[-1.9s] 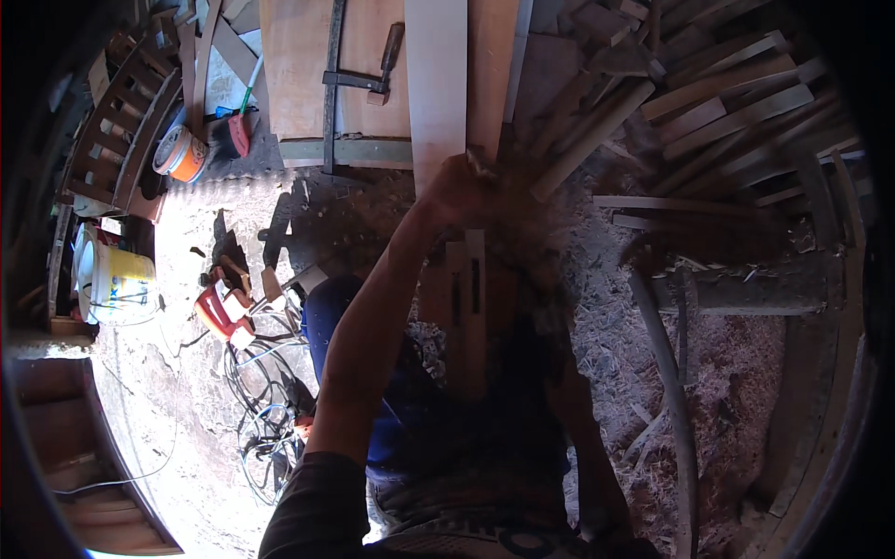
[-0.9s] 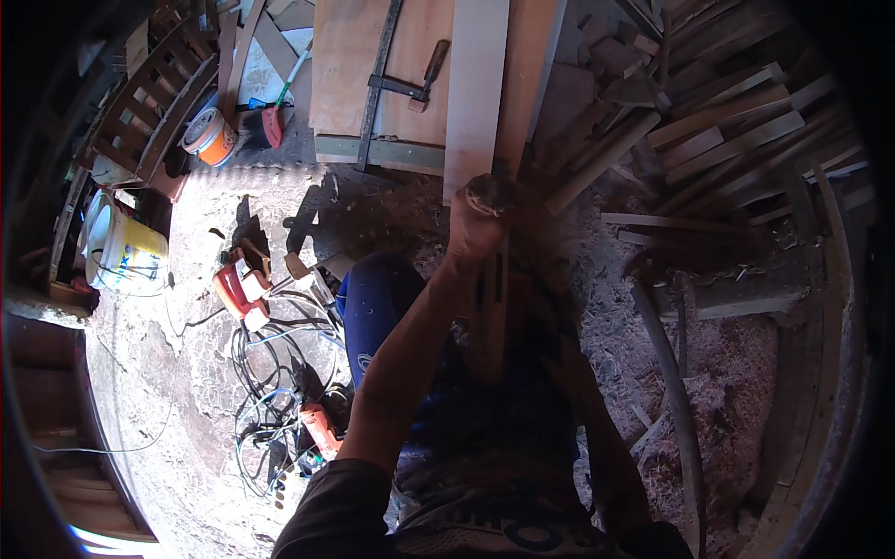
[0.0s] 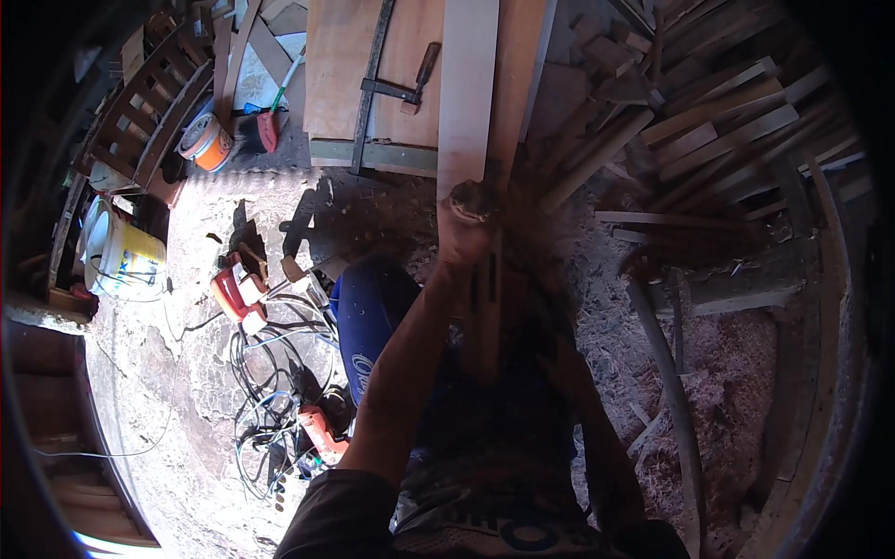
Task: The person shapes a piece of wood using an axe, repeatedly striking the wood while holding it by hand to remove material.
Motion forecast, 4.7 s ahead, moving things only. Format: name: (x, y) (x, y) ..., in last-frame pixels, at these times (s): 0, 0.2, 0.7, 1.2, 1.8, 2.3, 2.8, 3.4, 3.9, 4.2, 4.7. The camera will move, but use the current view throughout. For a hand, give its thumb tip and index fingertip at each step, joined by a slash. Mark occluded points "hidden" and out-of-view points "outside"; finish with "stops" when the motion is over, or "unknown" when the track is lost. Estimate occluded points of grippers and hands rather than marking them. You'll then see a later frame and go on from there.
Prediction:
axe with wooden handle: (547, 313) (549, 313) (555, 304) (510, 203) (581, 103) (532, 136) (608, 61) (531, 171) (499, 256) hidden (501, 225)
wood chisel with worn handle: (471, 205) (472, 203) (473, 211) (472, 224) (470, 206) (478, 214) (476, 206) (475, 195) (470, 205) (467, 210) hidden
left hand: (500, 199)/(499, 198) (503, 204)/(502, 201) (505, 211)/(503, 208) (507, 223)/(503, 204) (498, 208)/(497, 203) (507, 216)/(507, 206) (510, 207)/(508, 201) (508, 205)/(506, 196) (511, 235)/(507, 219) (496, 206)/(493, 208) (505, 218)/(504, 202)
right hand: (539, 358)/(554, 333) (540, 358)/(555, 335) (546, 347)/(563, 314) (542, 285)/(543, 219) (586, 248)/(621, 146) (560, 260)/(582, 175) (601, 234)/(637, 113) (576, 267)/(597, 176) (533, 313)/(534, 261) (716, 147)/(782, 66) (544, 298)/(552, 226)

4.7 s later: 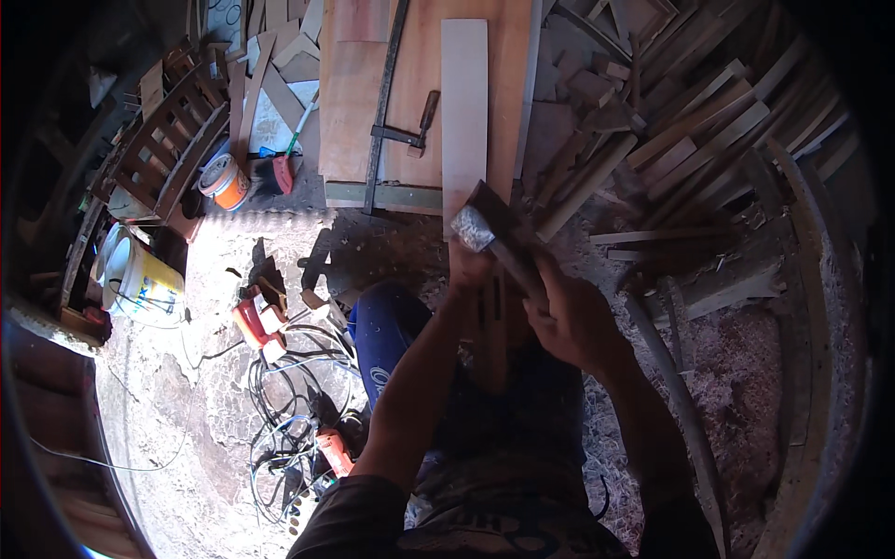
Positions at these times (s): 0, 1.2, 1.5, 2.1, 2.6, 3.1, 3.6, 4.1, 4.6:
axe with wooden handle: (496, 238) (520, 268) (560, 324) (557, 351) (556, 339) (556, 341) (556, 342) (556, 343) (539, 274)
wood chisel with worn handle: hidden (476, 267) (476, 211) (475, 188) (471, 224) (471, 224) (477, 225) (479, 226) (469, 230)
left hand: (503, 241)/(501, 227) (501, 247)/(493, 234) (501, 208)/(484, 211) (505, 190)/(499, 193) (504, 224)/(498, 215) (502, 227)/(497, 217) (507, 224)/(502, 218) (506, 227)/(502, 221) (501, 229)/(497, 225)
right hand: (537, 296)/(537, 234) (545, 323)/(550, 276) (557, 370)/(573, 336) (556, 394)/(569, 366) (557, 387)/(566, 360) (557, 387)/(565, 361) (556, 388)/(564, 361) (554, 387)/(566, 359) (541, 330)/(557, 284)

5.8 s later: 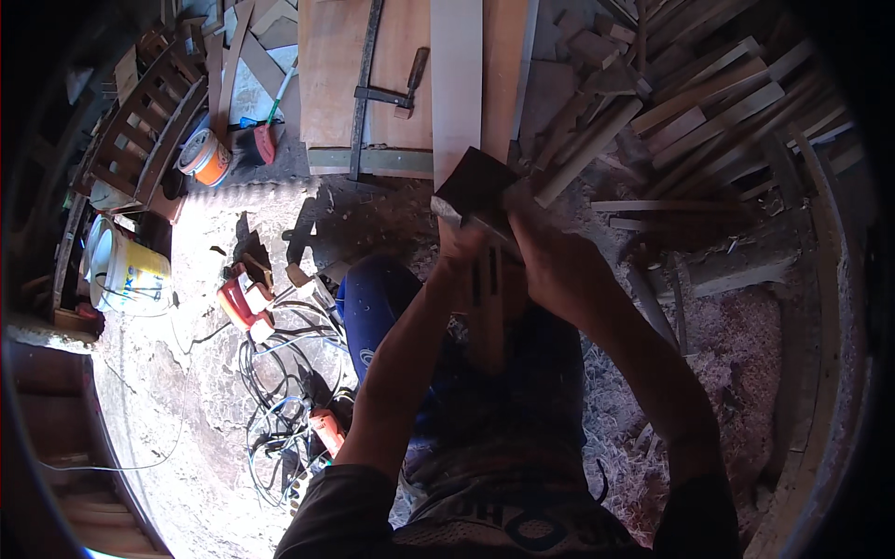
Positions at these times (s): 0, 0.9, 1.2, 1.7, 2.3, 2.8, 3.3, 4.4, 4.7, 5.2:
axe with wooden handle: (484, 203) (489, 211) (729, 47) (503, 138) (482, 216) (487, 204) (766, 84) (496, 233) (778, 77) (610, 35)
right hand: (535, 246)/(523, 185) (529, 264)/(522, 201) (557, 200)/(578, 117) (554, 230)/(561, 150) (525, 271)/(520, 218) (533, 245)/(525, 187) (651, 116)/(719, 55) (538, 287)/(538, 233) (640, 83)/(689, 23) (592, 177)/(626, 98)

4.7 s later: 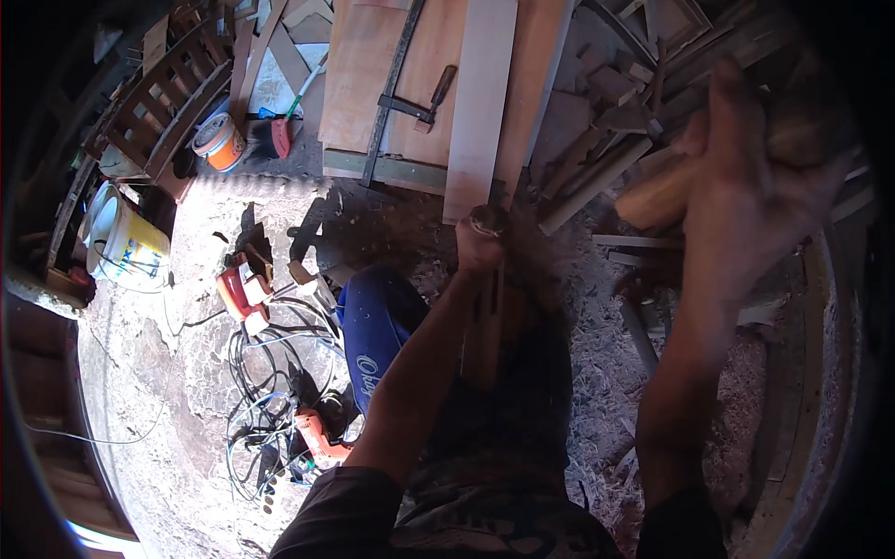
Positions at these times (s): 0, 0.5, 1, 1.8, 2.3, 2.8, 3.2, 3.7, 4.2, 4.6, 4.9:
axe with wooden handle: (783, 140) (641, 87) (544, 293) (548, 336) stops
wood chisel with worn handle: (487, 224) (488, 210) (485, 239) (487, 212) (453, 206) (467, 210) (494, 189) (486, 195) stops
left hand: (506, 230)/(503, 226) (510, 212)/(507, 212) (509, 229)/(496, 217) (509, 202)/(509, 201) (491, 196)/(483, 206) (505, 210)/(495, 205) (520, 195)/(505, 179) (513, 199)/(506, 192) (509, 192)/(503, 196) (516, 195)/(511, 195) (512, 195)/(508, 190)
right hand: (662, 135)/(713, 85) (608, 213)/(647, 145) (542, 340)/(561, 304) (544, 369)/(560, 340) (542, 363)/(553, 342) (541, 362)/(551, 340) (540, 362)/(554, 338) stops

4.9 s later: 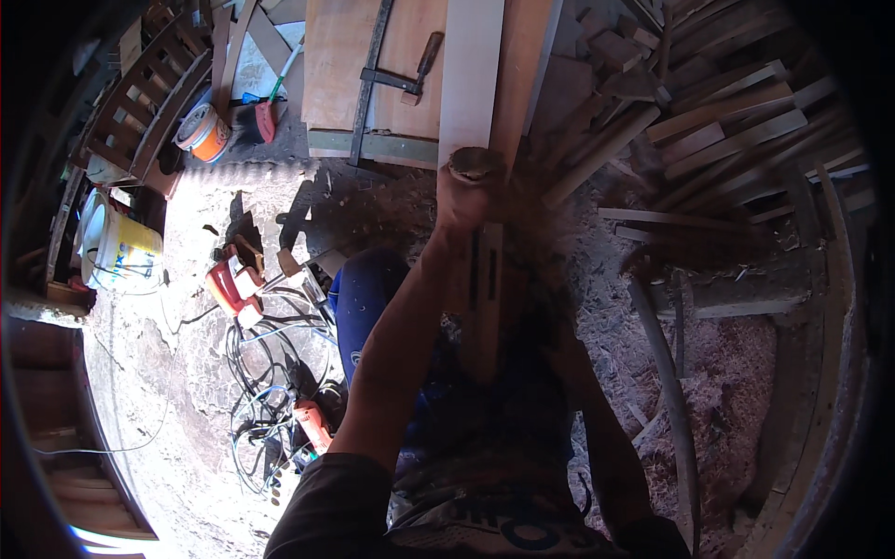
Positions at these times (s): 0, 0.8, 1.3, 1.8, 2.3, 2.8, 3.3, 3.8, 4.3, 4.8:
axe with wooden handle: (552, 313) (553, 311) (565, 282) (553, 90) (505, 85) (488, 188) (504, 196) (791, 96) (516, 136) (555, 301)
wood chisel with worn handle: (474, 170) (471, 171) (476, 176) (476, 179) (474, 168) (470, 207) (473, 211) (481, 190) (478, 183) (473, 185)
left hand: (508, 170)/(503, 165) (510, 172)/(506, 170) (506, 179)/(502, 173) (505, 184)/(501, 173) (500, 168)/(499, 162) (503, 193)/(499, 182) (509, 199)/(506, 186) (504, 189)/(501, 185) (507, 181)/(505, 178) (486, 167)/(485, 168)
right hand: (542, 350)/(560, 317) (541, 349)/(559, 320) (549, 322)/(562, 296) (570, 208)/(589, 133) (548, 184)/(560, 97) (534, 239)/(526, 186) (548, 247)/(546, 199) (670, 67)/outside (549, 237)/(551, 190) (548, 360)/(568, 321)

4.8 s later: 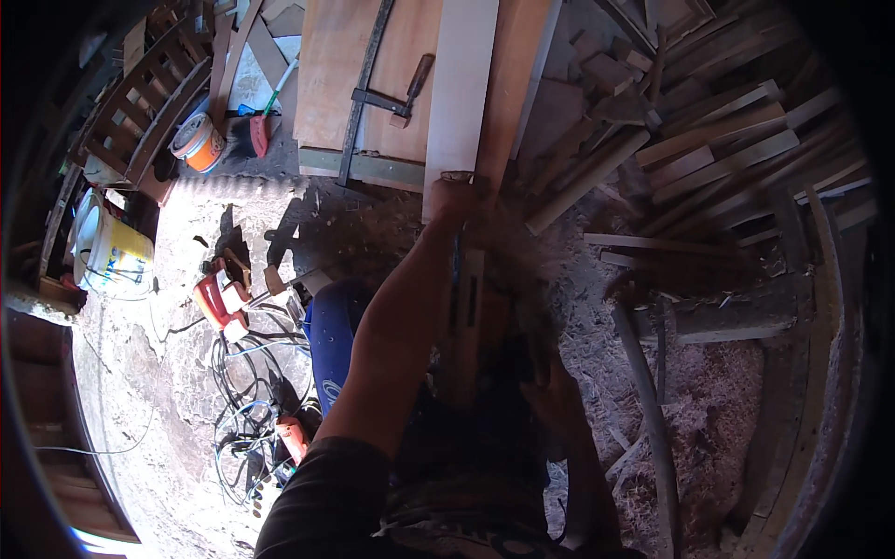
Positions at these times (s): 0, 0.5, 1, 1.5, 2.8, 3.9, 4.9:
axe with wooden handle: (534, 328) (535, 366) (535, 365) (533, 366) (469, 248) (491, 199) (467, 208)
wood chisel with worn handle: (457, 210) (456, 214) (443, 226) (442, 231) hidden (457, 242) (452, 226)
left hand: (471, 193)/(470, 193) (499, 220)/(488, 220) (478, 220)/(467, 229) (473, 224)/(466, 236) (483, 237)/(476, 220) (484, 241)/(484, 237) (485, 209)/(478, 189)
right hand: (525, 386)/(547, 348) (525, 415)/(545, 382) (527, 413)/(544, 376) (525, 409)/(542, 376) (494, 307)/(487, 250) (510, 296)/(523, 238) (512, 240)/(500, 208)

